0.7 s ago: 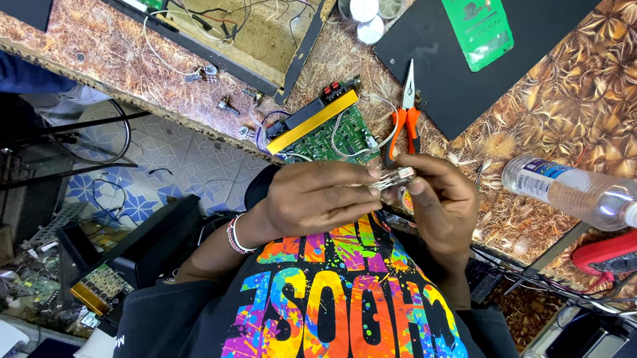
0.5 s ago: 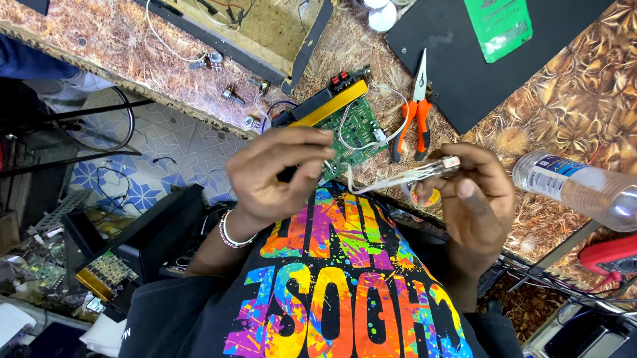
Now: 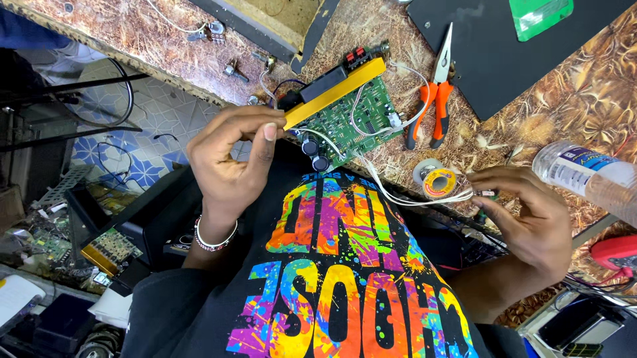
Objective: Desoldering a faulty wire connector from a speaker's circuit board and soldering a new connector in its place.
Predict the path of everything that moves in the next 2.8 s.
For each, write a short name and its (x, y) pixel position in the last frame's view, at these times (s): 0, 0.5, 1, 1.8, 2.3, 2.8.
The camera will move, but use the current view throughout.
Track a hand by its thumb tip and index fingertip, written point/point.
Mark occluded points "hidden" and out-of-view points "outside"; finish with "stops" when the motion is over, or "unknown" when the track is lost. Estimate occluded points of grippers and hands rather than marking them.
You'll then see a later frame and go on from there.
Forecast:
white wire bundle with connector: (423, 202) (416, 192) (403, 190) stops
left hand: (155, 125)/(162, 137) (160, 143)/(165, 153) (179, 135)/(185, 145) (137, 141)/(136, 154) (144, 124)/(142, 138) (146, 148)/(142, 169)
right hand: (605, 186)/(599, 197) (584, 168)/(579, 179) (547, 138)/(540, 147) (570, 105)/(563, 119) outside outside

